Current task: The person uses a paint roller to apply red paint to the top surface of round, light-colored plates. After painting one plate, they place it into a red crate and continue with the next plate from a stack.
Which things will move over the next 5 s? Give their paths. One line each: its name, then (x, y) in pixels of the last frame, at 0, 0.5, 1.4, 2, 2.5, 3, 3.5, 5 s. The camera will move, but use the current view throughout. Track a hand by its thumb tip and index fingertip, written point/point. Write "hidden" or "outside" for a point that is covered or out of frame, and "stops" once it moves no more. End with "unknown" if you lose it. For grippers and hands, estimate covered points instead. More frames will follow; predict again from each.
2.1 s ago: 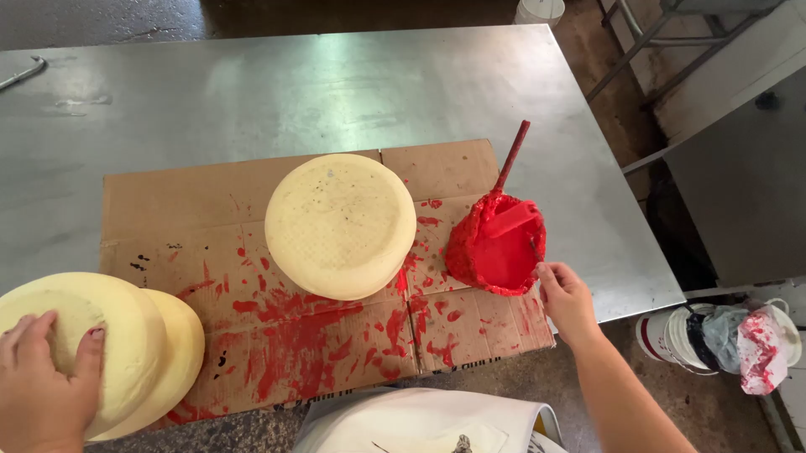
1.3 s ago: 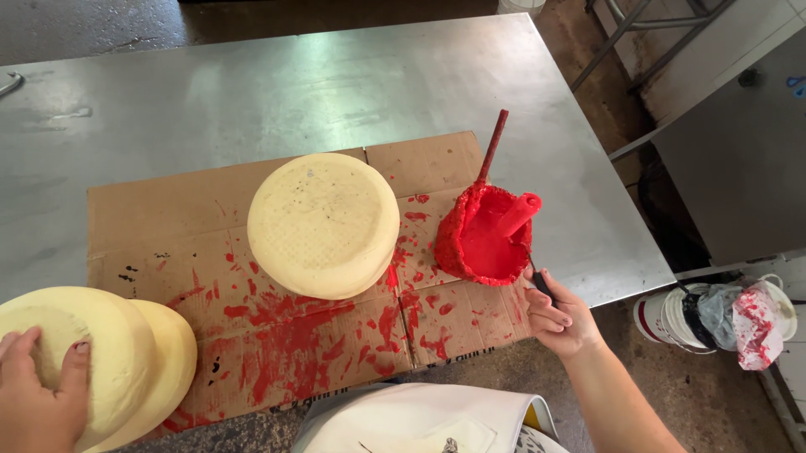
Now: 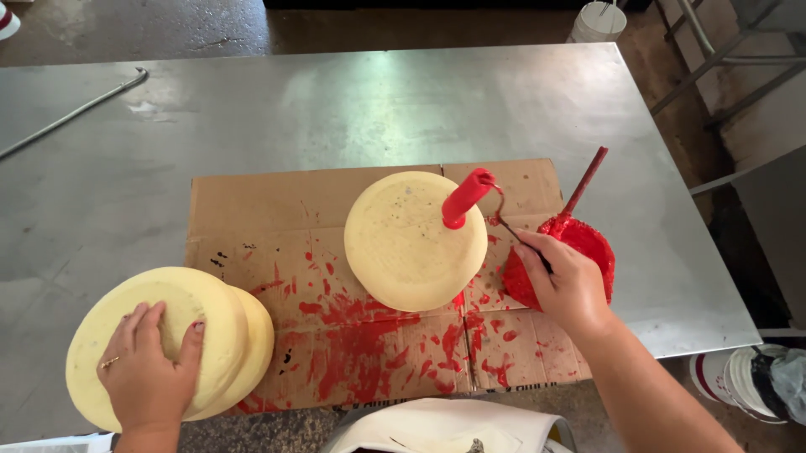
small red paint roller with black handle: (469, 198) (449, 225) (487, 262) (450, 275) (459, 249) (460, 203) (443, 187) (465, 243)
round pale yellow cheese wheel: (416, 239) (416, 239) (417, 239) (391, 243) stops
left hand: (195, 328)/(161, 309) (192, 328)/(160, 307) (385, 205)/(373, 178) (360, 190)/(361, 178) (361, 189)/(360, 181) stops
right hand: (525, 252)/(519, 235) (510, 278)/(502, 259) (515, 317)/(505, 304) (482, 325)/(476, 314) (489, 299)/(481, 291) (488, 258)/(482, 241) (481, 235)/(474, 227) (493, 304)/(482, 286)

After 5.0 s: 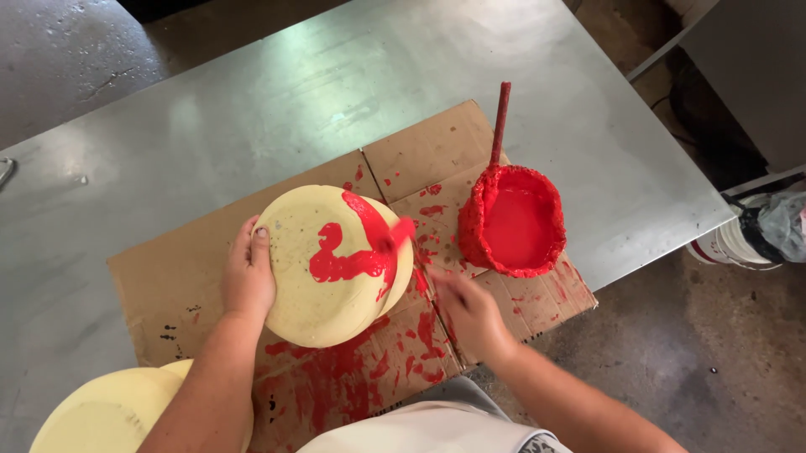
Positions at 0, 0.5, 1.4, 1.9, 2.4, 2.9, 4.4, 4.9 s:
small red paint roller with black handle: (398, 235) (385, 243) (395, 310) (408, 294) (388, 248) (400, 268) (396, 251) (393, 249)
left hand: (260, 230)/(260, 219) (261, 227)/(261, 216) (268, 227)/(266, 216) (260, 247)/(252, 236) (251, 254)/(242, 247) (252, 254)/(244, 248) (247, 255)/(242, 249) (260, 287)/(238, 287)
right hand: (446, 289)/(430, 273) (442, 294)/(427, 269) (439, 349)/(427, 339) (457, 339)/(441, 328) (440, 297)/(429, 283) (443, 324)/(434, 312) (442, 308)/(431, 298) (445, 287)/(435, 278)

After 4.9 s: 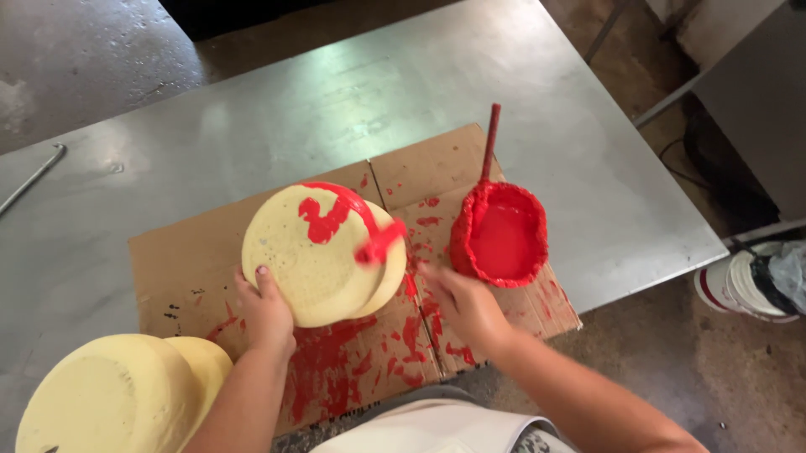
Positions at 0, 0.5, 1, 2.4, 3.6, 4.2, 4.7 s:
small red paint roller with black handle: (382, 243) (370, 233) (393, 243) (363, 212) (385, 256) (380, 237) (386, 262)
left hand: (258, 266)/(240, 266) (262, 264)/(244, 263) (263, 233)/(253, 236) (273, 265)/(253, 272) (263, 276)/(248, 273) (256, 287)/(237, 280) (268, 277)/(246, 272)
right hand: (425, 283)/(418, 274) (424, 274)/(409, 257) (433, 296)/(422, 286) (420, 254)/(407, 236) (433, 298)/(422, 284) (417, 288)/(405, 279) (433, 306)/(422, 289)

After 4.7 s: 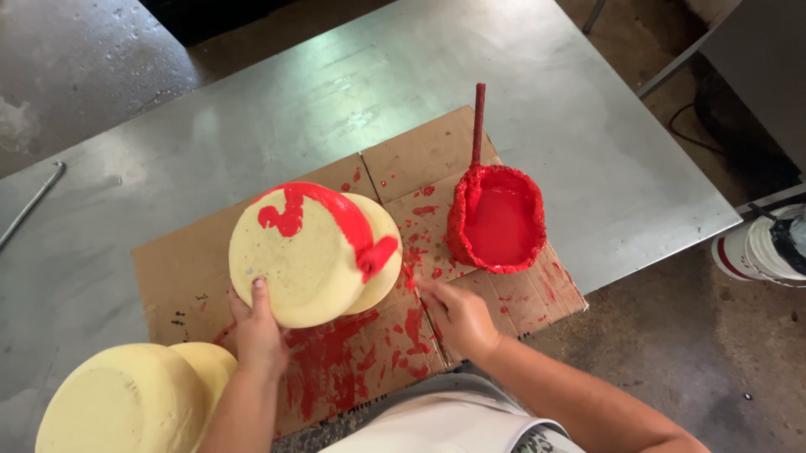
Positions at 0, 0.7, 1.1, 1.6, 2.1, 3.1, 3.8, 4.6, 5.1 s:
small red paint roller with black handle: (378, 255) (317, 209) (370, 242) (378, 245) (368, 285) (365, 238) (380, 267) (365, 204) (415, 249)
left hand: (257, 281)/(238, 276) (275, 290)/(245, 294) (272, 291)/(247, 289) (273, 296)/(259, 286) (270, 300)/(258, 284) (300, 303)/(294, 294) (304, 309)/(296, 300) (303, 305)/(301, 295) (311, 347)/(243, 318)
right hand: (428, 297)/(417, 281) (379, 236)/(368, 222) (424, 281)/(413, 263) (424, 289)/(414, 282) (422, 325)/(410, 317) (429, 277)/(412, 254) (440, 298)/(426, 285) (408, 254)/(395, 245) (449, 302)/(445, 309)

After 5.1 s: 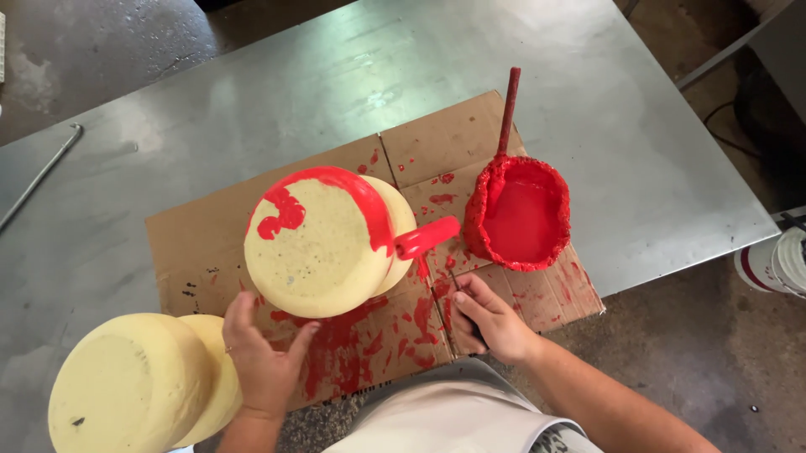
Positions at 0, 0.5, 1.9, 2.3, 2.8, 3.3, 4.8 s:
small red paint roller with black handle: (427, 238) (399, 274) (396, 254) (398, 209) (405, 203) (402, 204) (285, 163)
left hand: (315, 328)/(249, 295) (336, 316)/(310, 261) (358, 306)/(311, 261) (351, 308)/(318, 257) (389, 268)/(346, 229) (367, 290)/(319, 236) (284, 425)/(288, 376)
right hand: (458, 294)/(454, 302) (435, 309)/(440, 336) (425, 296)/(437, 324) (419, 260)/(428, 287) (424, 249)/(430, 274) (430, 252)/(427, 264) (323, 179)/(330, 170)

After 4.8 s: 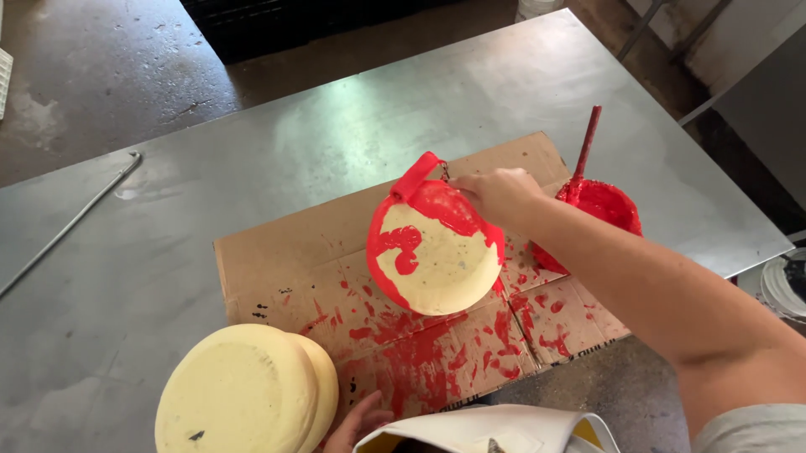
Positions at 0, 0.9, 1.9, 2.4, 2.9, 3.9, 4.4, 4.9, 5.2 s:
small red paint roller with black handle: (416, 176) (482, 223) (483, 208) (513, 249) (494, 240) (498, 266) (497, 288) (504, 280) (512, 234)
left hand: (390, 441)/(378, 394) (404, 416)/(399, 381) (417, 413)/(413, 375) (406, 407)/(409, 381) (403, 416)/(404, 388) (397, 412)/(403, 387) (386, 392)/(380, 361) (349, 320)/(393, 314) (354, 320)/(406, 311)
right hand: (457, 188)/(451, 184) (575, 247)/(524, 229) (578, 247)/(521, 216) (576, 278)/(562, 253) (557, 252)/(548, 290) (537, 303)/(542, 333) (529, 326)/(538, 357) (520, 325)/(526, 353) (518, 281)/(528, 305)

